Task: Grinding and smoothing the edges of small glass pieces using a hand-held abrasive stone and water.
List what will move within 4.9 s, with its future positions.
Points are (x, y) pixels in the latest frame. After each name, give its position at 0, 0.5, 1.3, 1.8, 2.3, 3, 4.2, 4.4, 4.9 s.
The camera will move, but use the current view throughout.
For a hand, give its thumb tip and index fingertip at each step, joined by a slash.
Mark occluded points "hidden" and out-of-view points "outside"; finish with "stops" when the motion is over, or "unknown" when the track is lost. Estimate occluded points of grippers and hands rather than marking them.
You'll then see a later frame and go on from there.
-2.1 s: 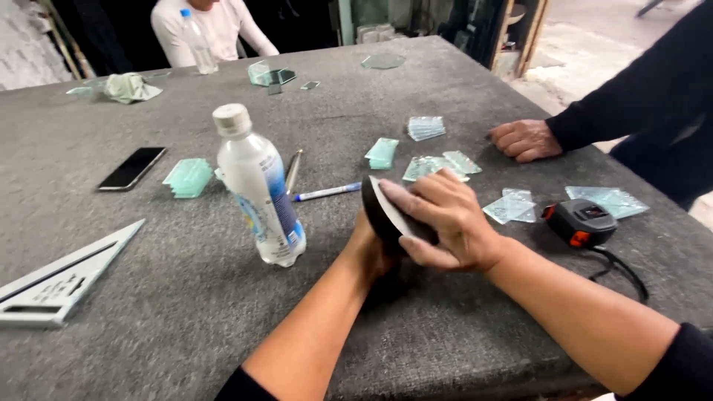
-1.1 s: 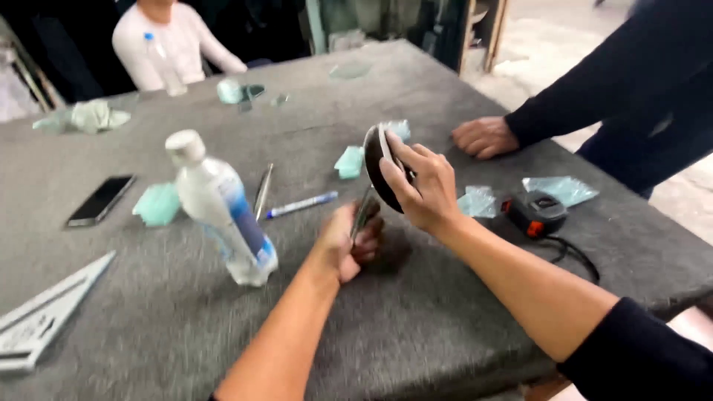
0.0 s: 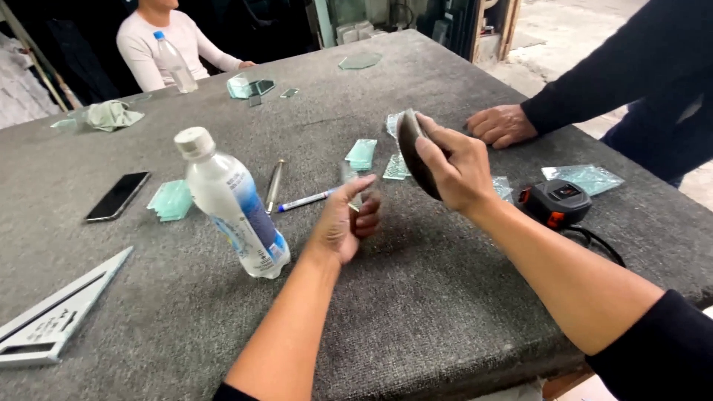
half-round grey abrasive stone: (417, 154) (387, 182) (414, 149) (412, 166) (416, 148) (376, 207) (418, 145) (391, 172) (376, 179)
small clear glass piece: (354, 189) (366, 200) (382, 186) (373, 182) (352, 171) (352, 208) (387, 199) (368, 186) (376, 214)
left hand: (362, 168)/(365, 188) (395, 197)/(396, 209) (390, 195)/(387, 196) (362, 191)/(375, 174) (365, 162)/(376, 186) (346, 172)/(370, 180) (376, 176)/(392, 195) (360, 171)/(375, 177) (386, 196)/(378, 209)
right hand: (416, 141)/(413, 116) (386, 181)/(383, 145) (414, 140)/(421, 111) (406, 149)/(408, 128) (417, 149)/(413, 113) (375, 206)/(372, 173) (420, 133)/(422, 108) (406, 171)/(393, 132) (387, 194)/(377, 142)

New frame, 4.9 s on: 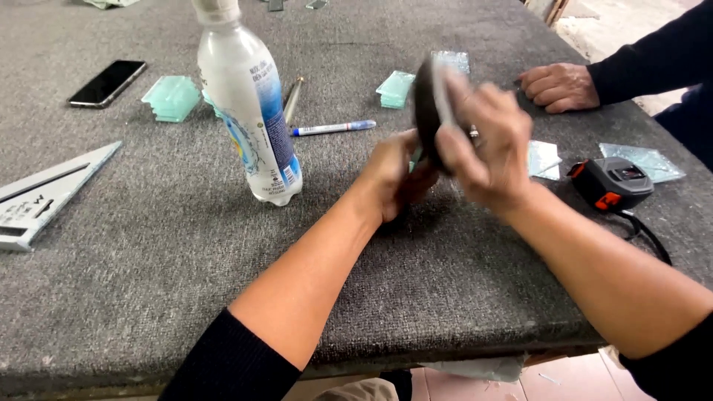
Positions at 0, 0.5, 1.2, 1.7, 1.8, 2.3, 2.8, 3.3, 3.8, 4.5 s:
half-round grey abrasive stone: (432, 114) (445, 105) (475, 91) (444, 111) (426, 131) (449, 109) (443, 108) (445, 107) (446, 107) (452, 103)
small clear glass piece: (413, 159) (424, 153) (423, 136) (394, 122) (386, 120) (404, 142) (398, 149) (398, 137) (399, 142) (397, 128)
left hand: (429, 141)/(418, 154) (429, 134)/(429, 155) (419, 110)/(434, 130) (403, 116)/(396, 112) (396, 122)/(386, 111) (414, 133)/(413, 129) (414, 141)/(403, 142) (409, 138)/(409, 120) (416, 140)/(405, 127) (402, 123)/(397, 130)
right hand: (445, 133)/(444, 69) (457, 115)/(453, 62) (490, 87)/(497, 39) (446, 130)/(454, 73) (427, 150)/(429, 96) (439, 120)/(454, 82) (448, 106)/(458, 75) (442, 109)/(454, 75) (445, 108)/(456, 74) (456, 100)/(464, 64)

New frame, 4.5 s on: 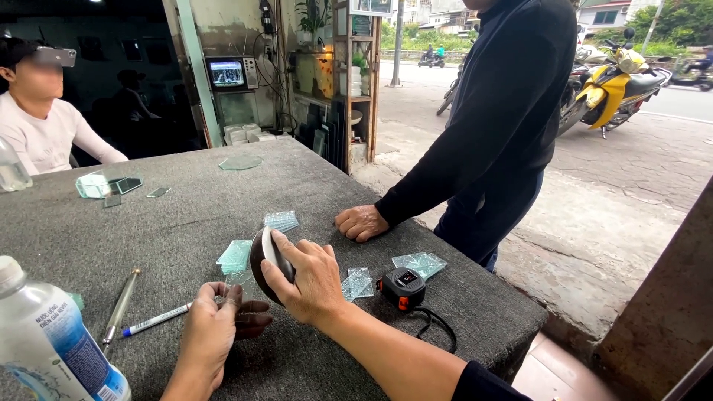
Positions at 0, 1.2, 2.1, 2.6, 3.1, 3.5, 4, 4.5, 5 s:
half-round grey abrasive stone: (267, 264) (264, 265) (274, 262) (271, 259) (264, 273) (262, 273) (303, 251) (277, 266) (272, 270)
small clear glass piece: (234, 292) hidden (248, 295) (263, 299) (266, 300) (268, 301) (271, 302) (232, 299) (248, 303)
left hand: (238, 286)/(235, 293) (280, 308)/(280, 287) (260, 297)/(266, 286) (275, 308)/(278, 298) (268, 322)/(275, 289) (269, 326)/(276, 299) (271, 318)/(274, 288) (255, 293)/(238, 295) (263, 301)/(267, 289)
right hand: (267, 263)/(270, 232) (270, 261)/(268, 229) (272, 254)/(276, 223) (267, 260)/(273, 229) (274, 264)/(272, 236) (272, 265)/(271, 236) (298, 233)/(302, 223) (278, 252)/(275, 231) (272, 260)/(270, 233)

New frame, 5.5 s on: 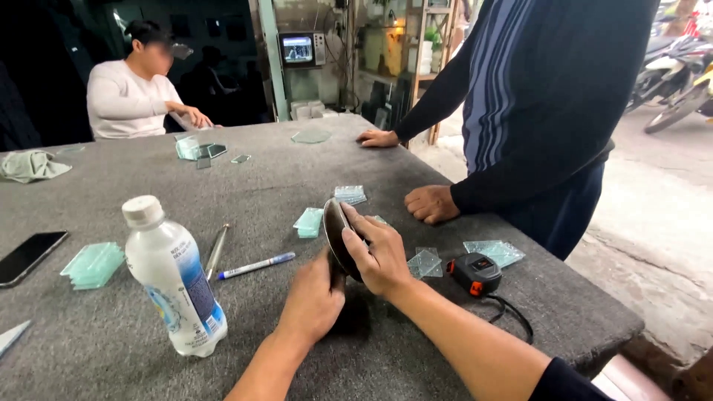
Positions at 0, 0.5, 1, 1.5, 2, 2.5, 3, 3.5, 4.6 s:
half-round grey abrasive stone: (340, 238) (340, 239) (335, 246) (325, 255) (339, 244) (355, 229) (322, 260) (332, 250) (376, 216)
small clear glass piece: (333, 271) (335, 270) (329, 265) (324, 261) (319, 256) (313, 246) (302, 264) (318, 277) (334, 272)
left hand: (341, 272)/(349, 265) (343, 276)/(346, 264) (341, 274)/(343, 267) (324, 284)/(328, 273) (309, 269)/(321, 255) (318, 245)/(316, 238) (286, 240)/(303, 246) (307, 246)/(324, 244) (325, 246)/(337, 256)
right hand: (348, 233)/(342, 205) (347, 232)/(341, 205) (343, 240)/(335, 212) (330, 249)/(329, 218) (336, 239)/(338, 215) (355, 221)/(358, 196) (326, 267)/(319, 236) (327, 261)/(326, 232) (382, 204)/(383, 178)

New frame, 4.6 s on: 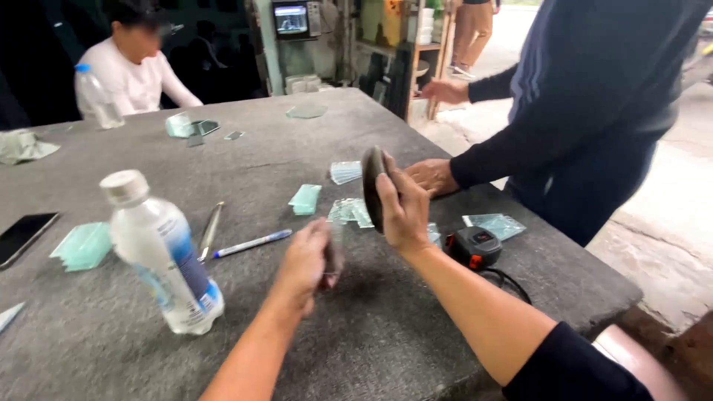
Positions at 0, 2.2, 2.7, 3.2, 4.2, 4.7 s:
half-round grey abrasive stone: (375, 189) hidden hidden outside outside outside
small clear glass piece: (333, 247) (400, 255) stops
white-capped water bottle with blue label: (163, 256) (163, 256) (290, 313) (411, 366) outside outside
left hand: (323, 222)/(335, 231) (366, 182)/(338, 151) unknown

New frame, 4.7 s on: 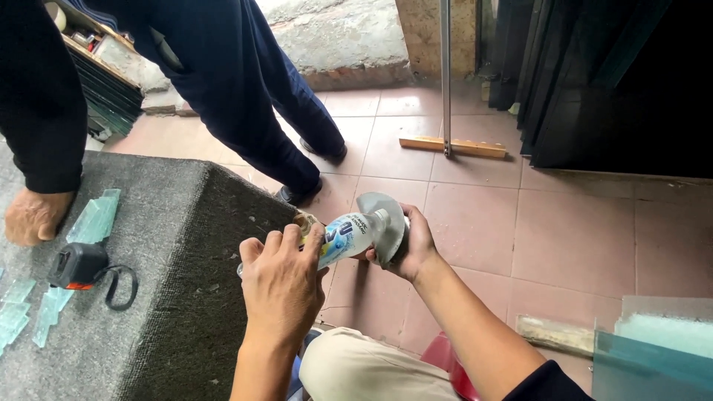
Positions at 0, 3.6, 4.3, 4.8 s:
half-round grey abrasive stone: (384, 225) hidden hidden (71, 298)
white-capped water bottle with blue label: (332, 242) outside stops
left hand: (321, 269)/(318, 232) outside outside outside

